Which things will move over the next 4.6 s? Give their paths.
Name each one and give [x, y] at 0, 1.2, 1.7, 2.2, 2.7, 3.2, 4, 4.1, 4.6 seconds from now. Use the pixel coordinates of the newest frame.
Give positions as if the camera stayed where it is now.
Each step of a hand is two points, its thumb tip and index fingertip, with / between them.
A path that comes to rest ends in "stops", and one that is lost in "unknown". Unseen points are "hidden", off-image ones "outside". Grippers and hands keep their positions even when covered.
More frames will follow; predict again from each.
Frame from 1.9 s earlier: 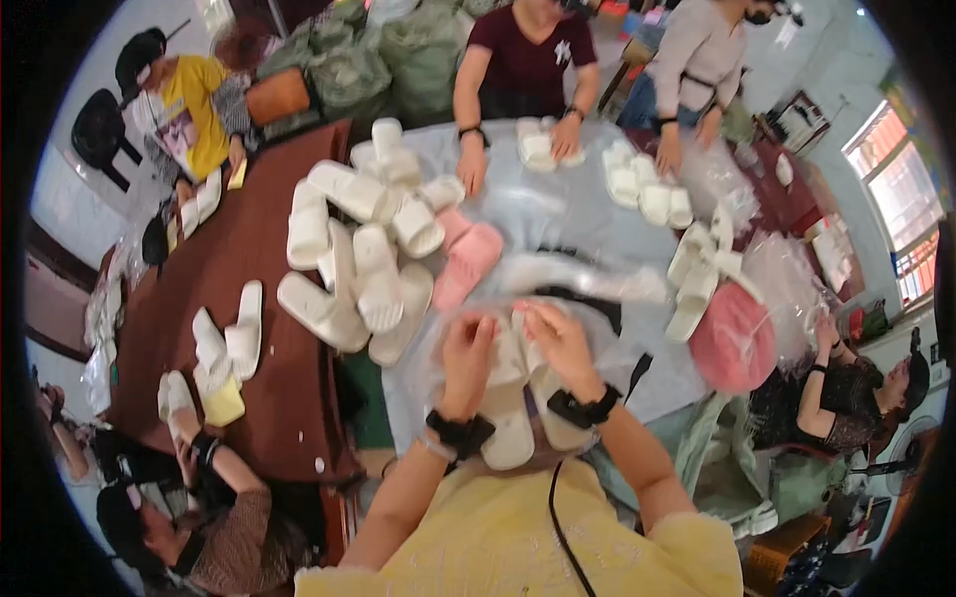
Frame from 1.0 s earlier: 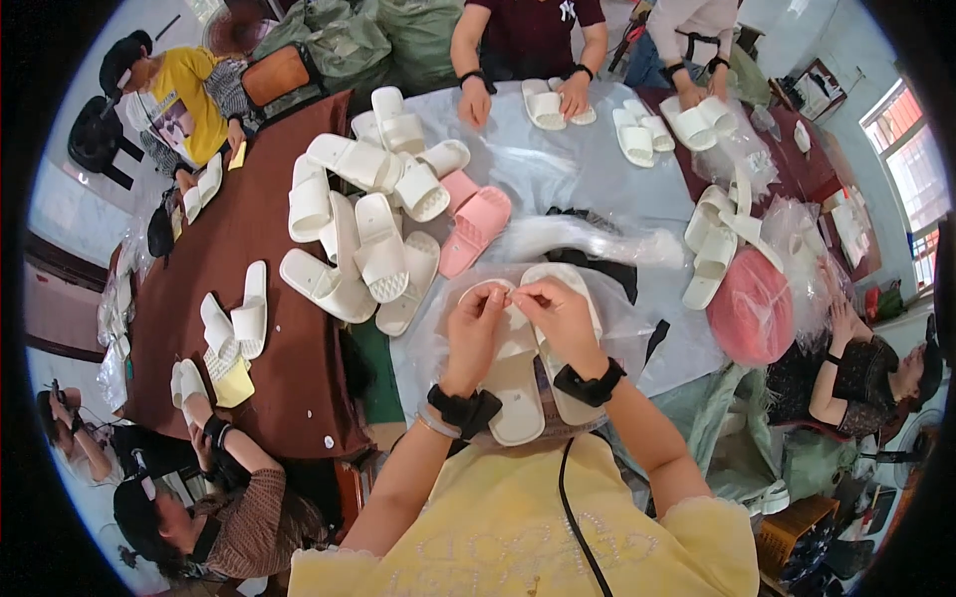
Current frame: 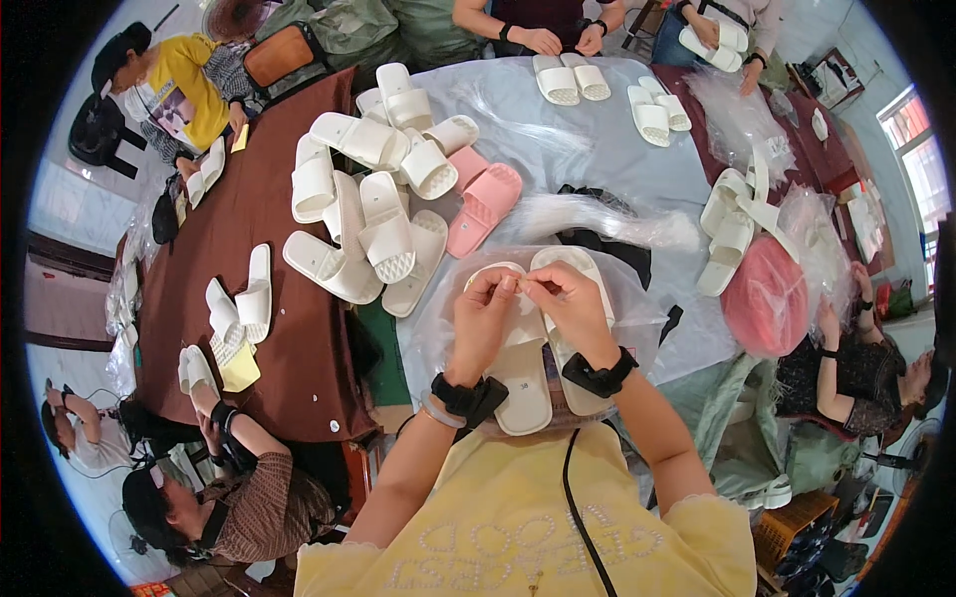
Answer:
left hand: [508, 280]/[517, 275] [487, 283]/[489, 283] [508, 289]/[508, 289] [508, 289]/[507, 286] [506, 287]/[508, 283] [512, 289]/[517, 279] [517, 292]/[516, 289] stops

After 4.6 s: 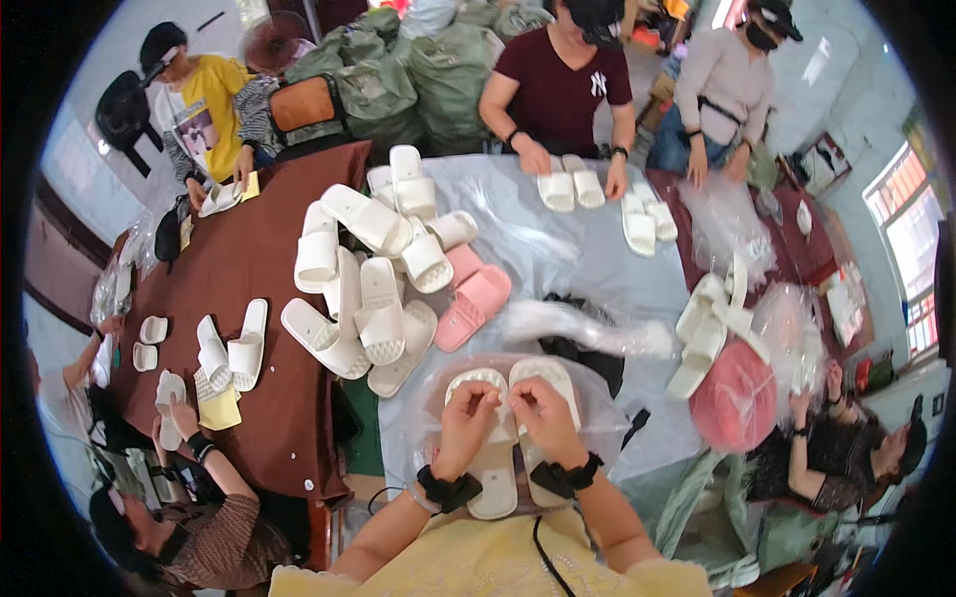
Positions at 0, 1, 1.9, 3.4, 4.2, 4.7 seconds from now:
white slide slipper: [487, 451] [491, 436] [485, 440] [479, 432] [478, 437] [460, 442]
white slide slipper: [545, 430] [547, 417] [542, 420] [534, 417] [534, 418] [526, 418]
left hand: [493, 394]/[493, 391] [494, 392]/[496, 388] [493, 394]/[493, 389] [495, 391]/[495, 388] [486, 391]/[489, 393] [488, 451]/[484, 445]
right hand: [513, 399]/[517, 396] [512, 398]/[516, 392] [512, 399]/[516, 392] [511, 395]/[513, 390] [507, 404]/[509, 385] [521, 475]/[517, 402]

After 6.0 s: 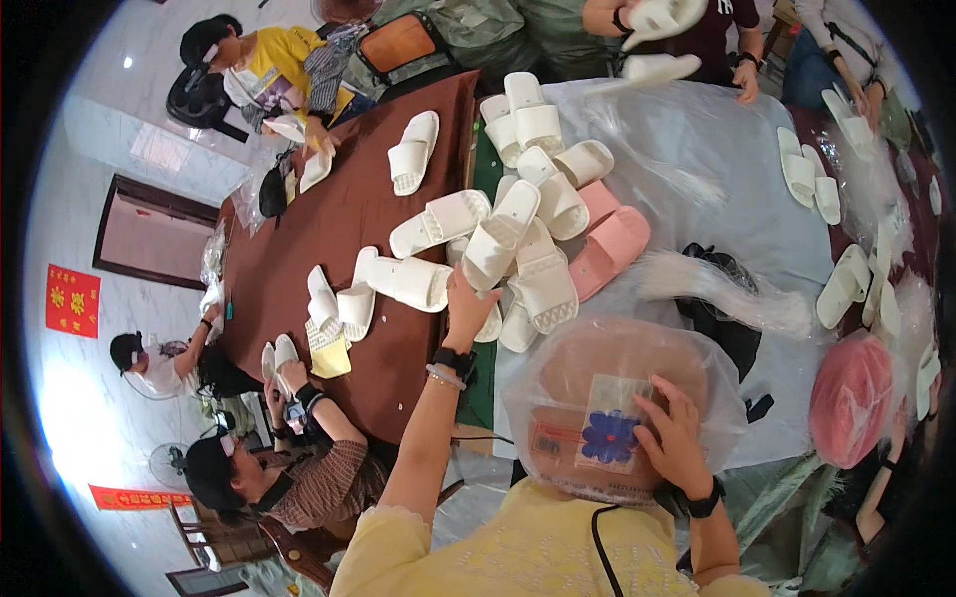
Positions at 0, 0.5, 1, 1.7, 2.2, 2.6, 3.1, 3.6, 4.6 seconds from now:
white slide slipper: [500, 233] [484, 224] [302, 266] [569, 411] [642, 464] [686, 408] [709, 345] [645, 415] [672, 455]
white slide slipper: hidden [496, 244] [444, 293] [535, 411] [567, 403] [581, 403] [600, 386] [592, 420] [596, 369]
left hand: [496, 290]/[460, 260] [494, 248]/[470, 232] [285, 358]/[329, 272] [526, 482]/[549, 430] [604, 516]/[606, 456] [569, 453]/[560, 433] [619, 450]/[613, 424] [544, 448]/[541, 440] [551, 367]/[548, 365]
right hand: [645, 430]/[642, 400] [639, 432]/[636, 406] [642, 427]/[639, 400] [712, 451]/[713, 425] [636, 515]/[648, 478] [687, 481]/[701, 441] [753, 425]/[758, 385] [698, 453]/[690, 426] [729, 468]/[732, 480]

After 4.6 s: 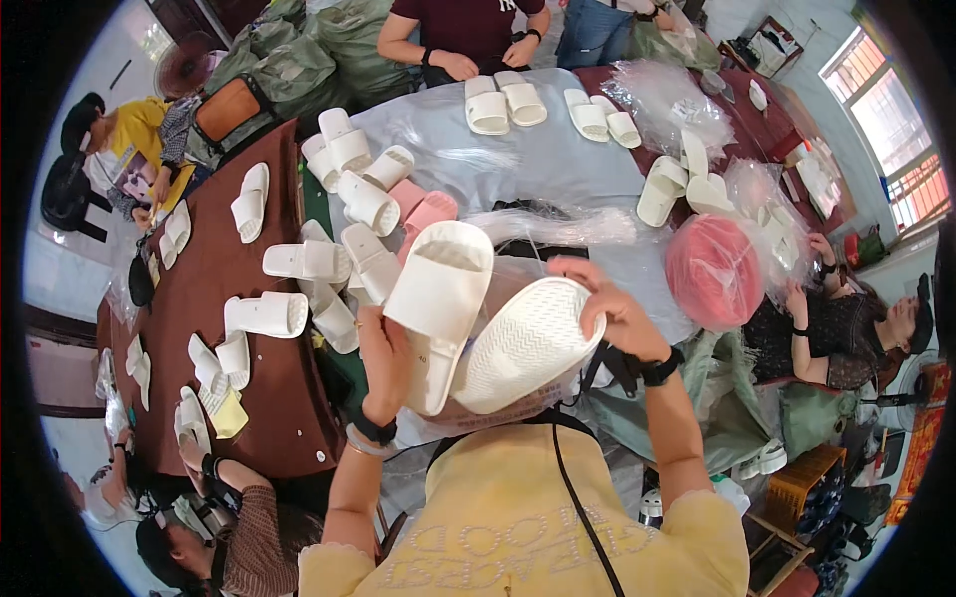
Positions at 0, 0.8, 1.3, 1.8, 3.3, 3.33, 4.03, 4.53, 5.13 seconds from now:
white slide slipper: [526, 346] [502, 315] [513, 342] [517, 355] stops
white slide slipper: [436, 313] [452, 361] [435, 355] [435, 356] [451, 377] stops
thin clear plastic tie: hidden hidden hidden hidden hidden hidden [438, 381] [480, 403] [521, 422]
left hand: [392, 316]/[390, 316] [433, 362]/[413, 338] [409, 372]/[383, 349] [396, 343]/[369, 316] [437, 371]/[414, 341] [438, 372]/[414, 342] [357, 379]/[384, 370] [311, 441]/[326, 418] [497, 445]/[499, 426]
right hand: [582, 332]/[588, 337] [496, 371]/[523, 301] [553, 343]/[556, 312] [554, 317]/[585, 275] [520, 188]/[512, 159] [521, 189]/[514, 159] [482, 393]/[471, 383] [599, 342]/[587, 333] [543, 417]/[542, 416]

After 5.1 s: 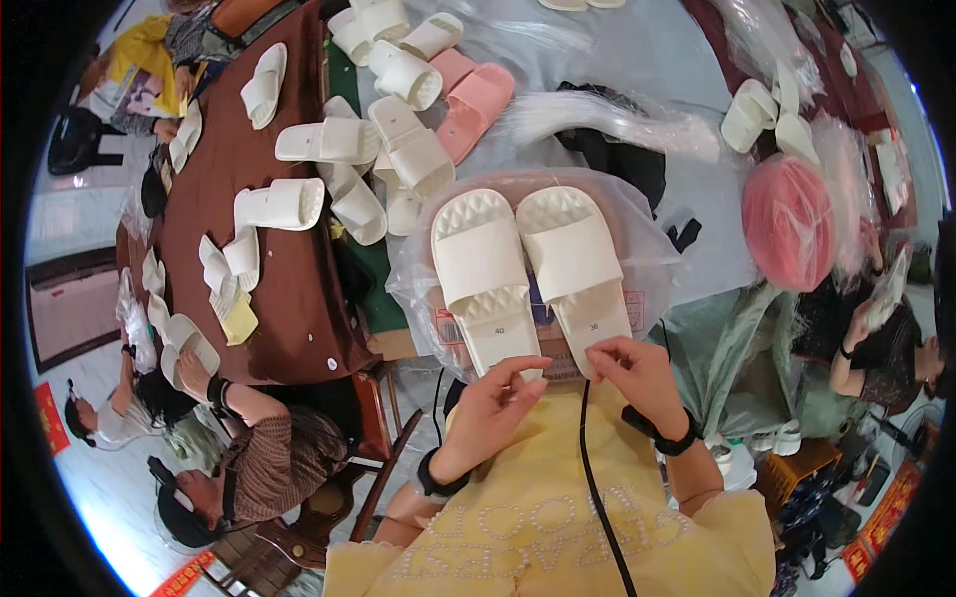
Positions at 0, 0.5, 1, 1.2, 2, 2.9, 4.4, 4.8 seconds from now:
white slide slipper: [575, 276] [572, 270] [576, 269] [578, 272] [585, 271] [578, 293] [578, 293] [572, 298]
white slide slipper: [485, 284] [485, 284] [485, 284] [485, 284] [485, 284] [485, 284] [482, 287] [481, 311]
thin clear plastic tie: [568, 360] [568, 306] [582, 314] [583, 321] [575, 267] [516, 297] hidden [486, 233]
left hand: [536, 388]/[542, 362] [572, 328]/[572, 315] [580, 324]/[579, 337] [574, 318]/[580, 333] [583, 311]/[590, 323] [555, 312]/[539, 277] [491, 284]/[494, 270] [465, 291]/[465, 264]
right hand: [594, 357]/[592, 353] [582, 304]/[583, 296] [592, 303]/[586, 289] [619, 311]/[606, 297] [568, 220]/[576, 214] [516, 319]/[507, 296] [487, 222]/[481, 209] [514, 209]/[508, 178]

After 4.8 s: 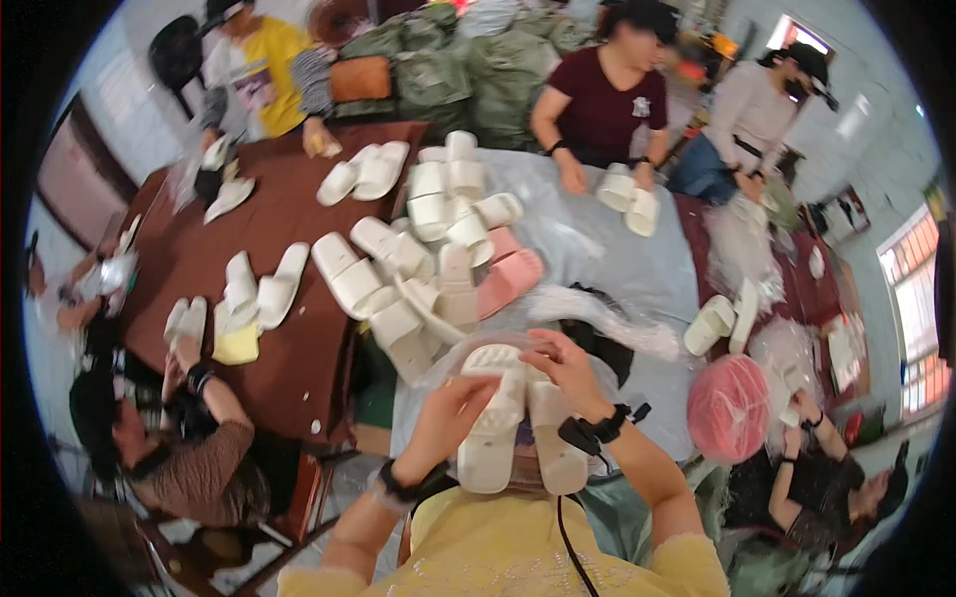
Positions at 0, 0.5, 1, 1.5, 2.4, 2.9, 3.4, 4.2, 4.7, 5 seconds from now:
thin clear plastic tie: [511, 366] [539, 356] [541, 361] [540, 361] [530, 366] stops
left hand: [491, 397]/[493, 381] [526, 361]/[530, 346] [529, 365]/[532, 358] [526, 363]/[529, 355] [523, 365]/[524, 361] stops
right hand: [533, 357]/[532, 337] [552, 372]/[550, 356] [569, 359]/[552, 364] [554, 363]/[546, 368] [534, 375]/[536, 372] stops

